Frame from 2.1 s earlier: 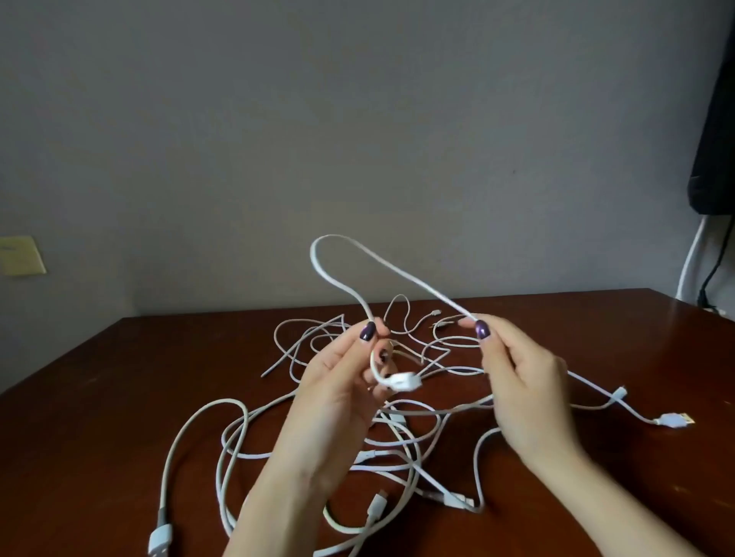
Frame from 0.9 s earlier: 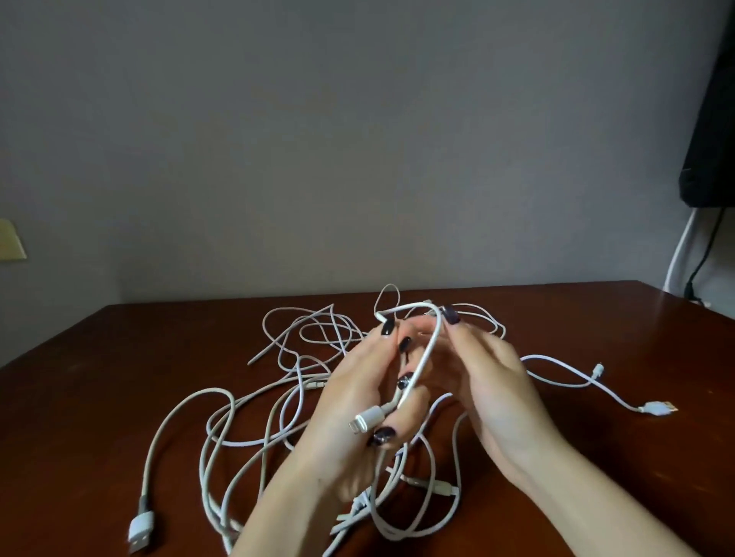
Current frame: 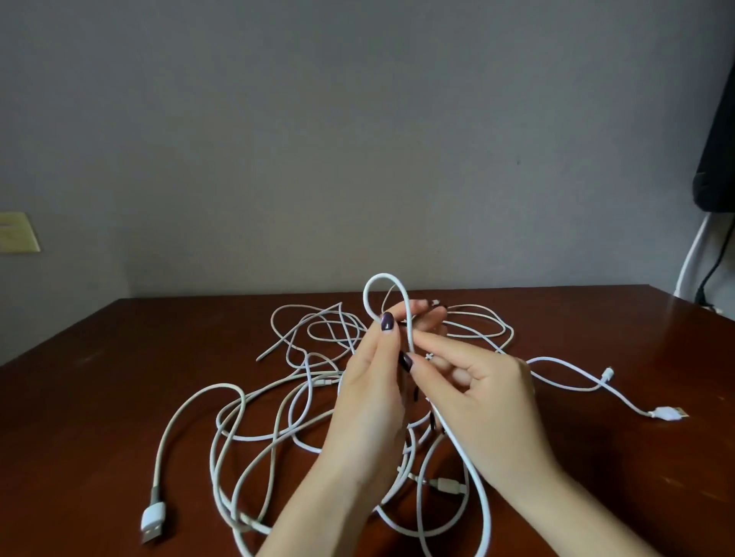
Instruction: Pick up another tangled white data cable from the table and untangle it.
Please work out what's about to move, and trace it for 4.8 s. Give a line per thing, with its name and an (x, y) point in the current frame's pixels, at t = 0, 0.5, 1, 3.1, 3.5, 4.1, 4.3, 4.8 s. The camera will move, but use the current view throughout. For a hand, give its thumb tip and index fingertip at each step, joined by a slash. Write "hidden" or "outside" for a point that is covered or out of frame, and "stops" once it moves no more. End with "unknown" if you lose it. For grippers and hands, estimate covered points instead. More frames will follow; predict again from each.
white data cable: (407, 310) (348, 364) (356, 424) (447, 344) (442, 338) (446, 336) (404, 326) (382, 323)
left hand: (396, 316)/(437, 304) (281, 299)/(292, 296) (351, 317)/(364, 302) (449, 363)/(460, 389) unknown
right hand: (403, 357)/(388, 327) (388, 411)/(391, 433) (414, 409)/(411, 408) (499, 298)/(474, 294) (483, 314)/(453, 295) (476, 318)/(481, 329) (449, 337)/(437, 313) (422, 366)/(390, 318)

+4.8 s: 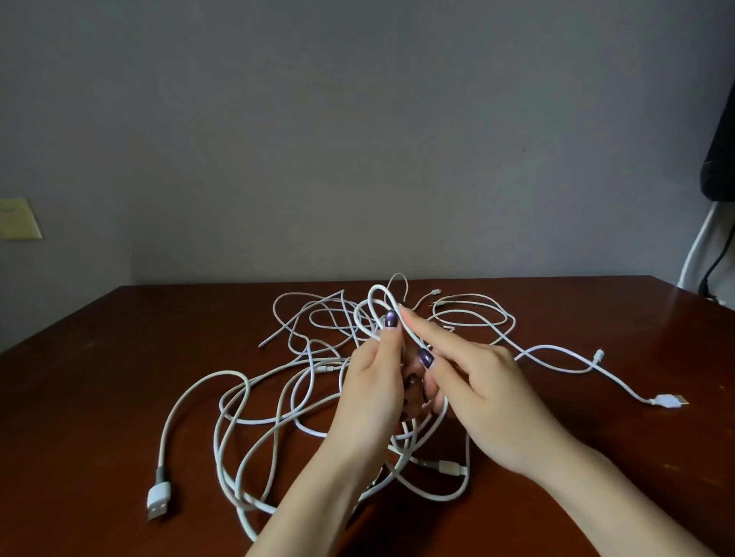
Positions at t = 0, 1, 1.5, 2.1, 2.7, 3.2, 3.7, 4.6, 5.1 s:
white data cable: (385, 308) (323, 346) (330, 368) (391, 319) (427, 354) (430, 343) (392, 326) (429, 333) (443, 345)
right hand: (424, 351)/(393, 302) (376, 408)/(363, 380) (382, 434)/(381, 451) (425, 344)/(431, 342) (438, 347)/(451, 361) (422, 361)/(445, 374) (456, 320)/(459, 336) (474, 307)/(468, 344) (466, 325)/(438, 313)

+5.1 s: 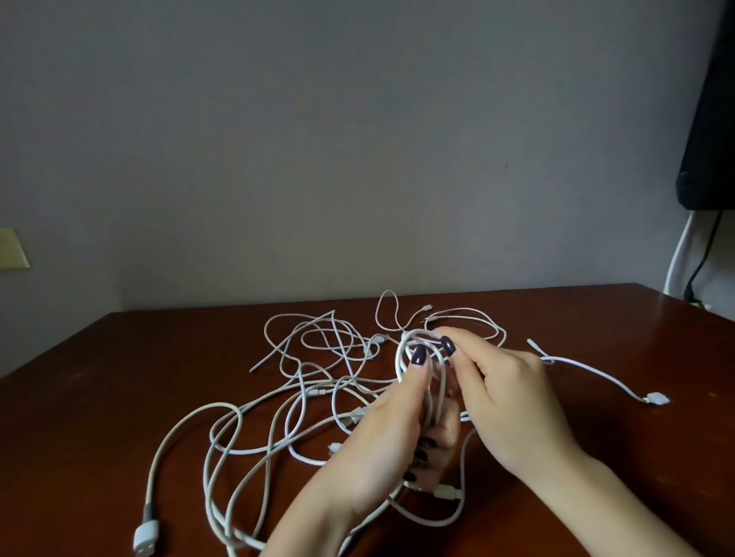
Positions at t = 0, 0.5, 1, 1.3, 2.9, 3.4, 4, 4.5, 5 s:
white data cable: (432, 365) (385, 355) (346, 334) (313, 338) (418, 360) (395, 357) (316, 366) (320, 364) (307, 350)
right hand: (453, 345)/(426, 332) (432, 418)/(382, 321) (420, 382)/(400, 303) (406, 387)/(406, 391) (441, 341)/(417, 315) (439, 361)/(395, 313) (365, 418)/(376, 396) (368, 430)/(345, 390) (385, 413)/(376, 380)

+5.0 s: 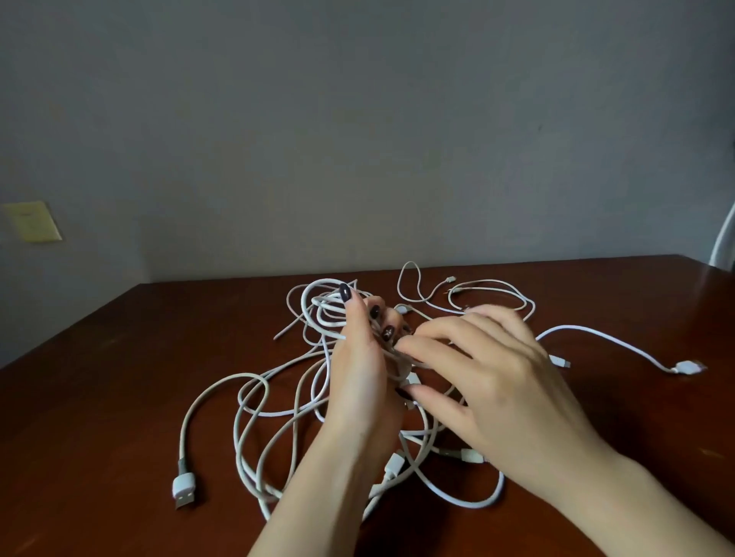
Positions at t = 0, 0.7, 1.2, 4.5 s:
white data cable: (333, 312) (335, 343) (356, 316) (482, 402)
left hand: (358, 287)/(394, 315) (306, 279)/(338, 312) (399, 306)/(378, 331) (524, 370)/(528, 405)
right hand: (414, 375)/(404, 344) (419, 371)/(413, 348) (433, 394)/(421, 399) (462, 351)/(495, 355)

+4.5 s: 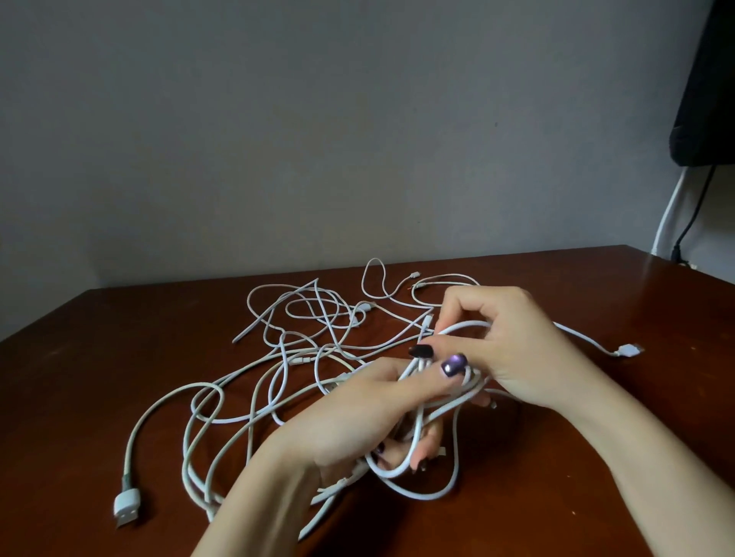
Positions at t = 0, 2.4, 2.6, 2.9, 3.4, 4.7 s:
white data cable: (431, 396) (372, 310) (372, 310) (377, 319) (294, 337) (433, 363)
left hand: (470, 362)/(477, 395) (372, 310)/(390, 339) (378, 318)/(393, 348) (385, 325)/(416, 349) (285, 299)/(289, 305) (452, 364)/(448, 410)

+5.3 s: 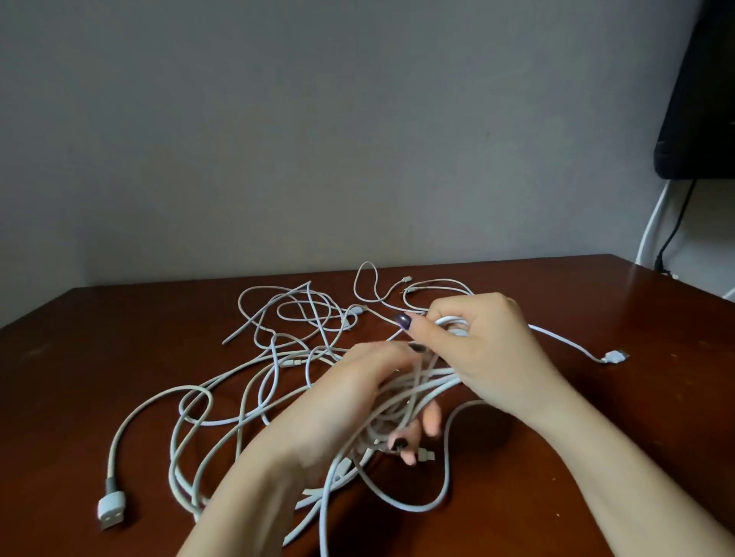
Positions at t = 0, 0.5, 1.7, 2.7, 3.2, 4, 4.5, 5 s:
white data cable: (419, 379) (434, 358) (467, 316) (453, 309) (453, 308) (437, 319) (437, 327) (448, 335)
left hand: (401, 361)/(408, 357) (421, 365)/(453, 352) (438, 350)/(431, 343) (461, 385)/(470, 330) (453, 333)/(474, 360) (406, 334)/(448, 388) (441, 365)/(437, 393) (419, 364)/(422, 369)
right hand: (392, 315)/(433, 355) (425, 290)/(459, 334) (507, 269)/(529, 313) (469, 277)/(480, 310) (494, 264)/(524, 319) (471, 273)/(490, 332) (457, 277)/(473, 317) (425, 300)/(447, 324)

